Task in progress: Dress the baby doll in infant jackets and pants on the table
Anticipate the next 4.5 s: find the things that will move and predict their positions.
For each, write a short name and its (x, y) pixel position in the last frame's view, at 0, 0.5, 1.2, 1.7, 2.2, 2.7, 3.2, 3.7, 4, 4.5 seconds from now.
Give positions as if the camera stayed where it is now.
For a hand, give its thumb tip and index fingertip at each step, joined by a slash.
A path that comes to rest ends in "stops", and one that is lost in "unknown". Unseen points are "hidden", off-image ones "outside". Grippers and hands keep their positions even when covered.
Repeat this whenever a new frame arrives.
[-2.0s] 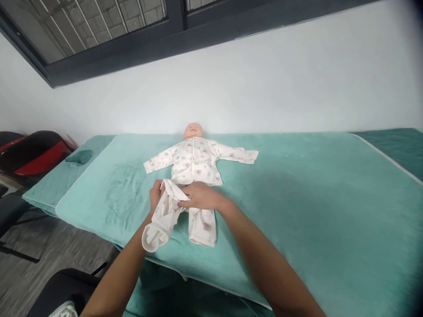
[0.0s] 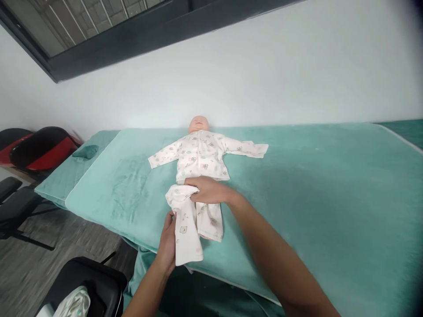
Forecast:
white patterned baby pants: (194, 219) (193, 219) (196, 205) (194, 205) (195, 207) (196, 211) (198, 206) stops
right hand: (194, 197)/(191, 195) (194, 206)/(193, 200) (194, 187)/(189, 188) (195, 180)/(191, 178) (191, 185)/(186, 182) (191, 199)/(186, 192) (193, 178)/(192, 177) (204, 166)/(204, 168) (247, 148)/(245, 155) (212, 179)/(213, 180)

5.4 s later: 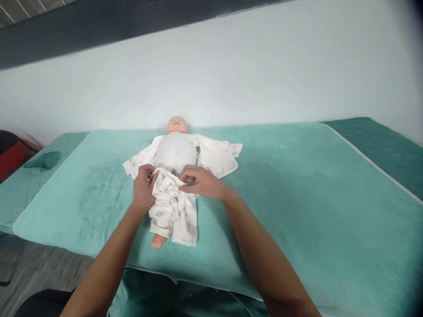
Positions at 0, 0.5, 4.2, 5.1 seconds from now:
white patterned baby pants: (174, 204) (174, 204) (172, 191) (172, 192)
left hand: (158, 172)/(155, 170) (160, 174)/(159, 171) (158, 151)/(168, 151) (157, 153)/(159, 156)
right hand: (181, 188)/(182, 184) (194, 169)/(186, 160) (192, 155)/(194, 153) (195, 156)/(196, 151)

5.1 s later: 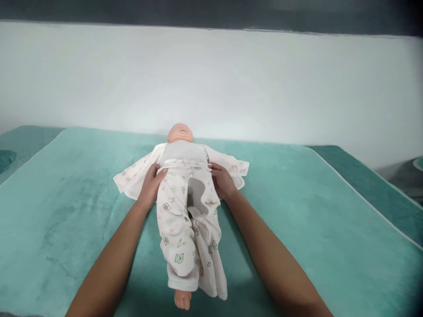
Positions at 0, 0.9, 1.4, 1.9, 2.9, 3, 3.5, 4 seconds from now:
white patterned baby pants: (188, 222) (187, 219) (186, 219) (186, 219) (189, 210) (188, 210) (186, 209) (190, 207)
left hand: (167, 168)/(165, 171) (167, 165)/(169, 164) (169, 160)/(169, 163) (168, 151)/(166, 154) (167, 149)/(164, 151) (167, 151)/(167, 152) (159, 173)/(163, 171) (173, 185)/(174, 174)
right hand: (207, 174)/(208, 167) (202, 164)/(196, 169) (201, 164)/(200, 164) (182, 163)/(188, 160) (194, 149)/(200, 156) (195, 150)/(200, 156) (203, 164)/(205, 173) (198, 177)/(195, 173)

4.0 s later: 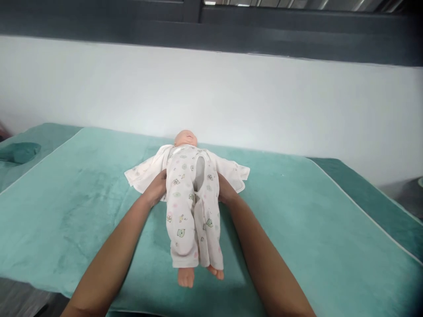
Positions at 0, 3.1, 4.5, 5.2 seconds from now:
baby doll: (192, 182) (192, 186) (188, 185) (187, 190)
left hand: (179, 181)/(180, 172) (173, 167)/(172, 169) (167, 171)/(167, 167) (156, 194)/(163, 191)

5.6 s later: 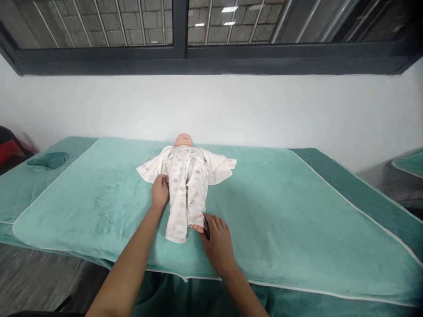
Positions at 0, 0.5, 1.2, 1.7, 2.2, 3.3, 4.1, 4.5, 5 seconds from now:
white patterned baby pants: (187, 191) (189, 192) (191, 191) (198, 186) (194, 188) stops
left hand: (163, 179)/(168, 178) (165, 180)/(170, 179) (178, 188)/(182, 183) (182, 187)/(185, 184) (179, 183)/(181, 183) (151, 176)/(146, 175) (153, 178)/(152, 174) (191, 183)/(200, 186) (172, 198)/(178, 196)
right hand: (202, 225)/(201, 215) (213, 240)/(202, 237) (202, 183)/(195, 179) unknown

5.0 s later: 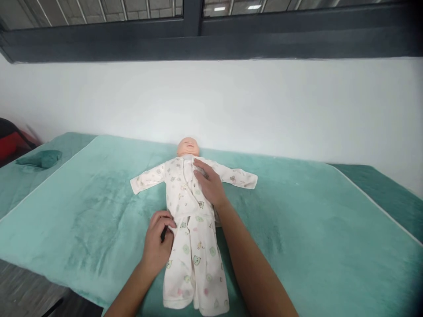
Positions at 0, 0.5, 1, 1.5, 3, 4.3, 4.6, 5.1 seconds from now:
left hand: (165, 228)/(173, 229) (183, 159)/(181, 157) (181, 155)/(184, 159) (183, 157)/(184, 159) (186, 155)/(188, 154) (190, 159)/(189, 160) stops
right hand: (195, 171)/(192, 164) (199, 168)/(197, 163) (190, 161)/(194, 163) (196, 158)/(194, 162) (191, 156)/(189, 158) (195, 160)/(190, 156) stops

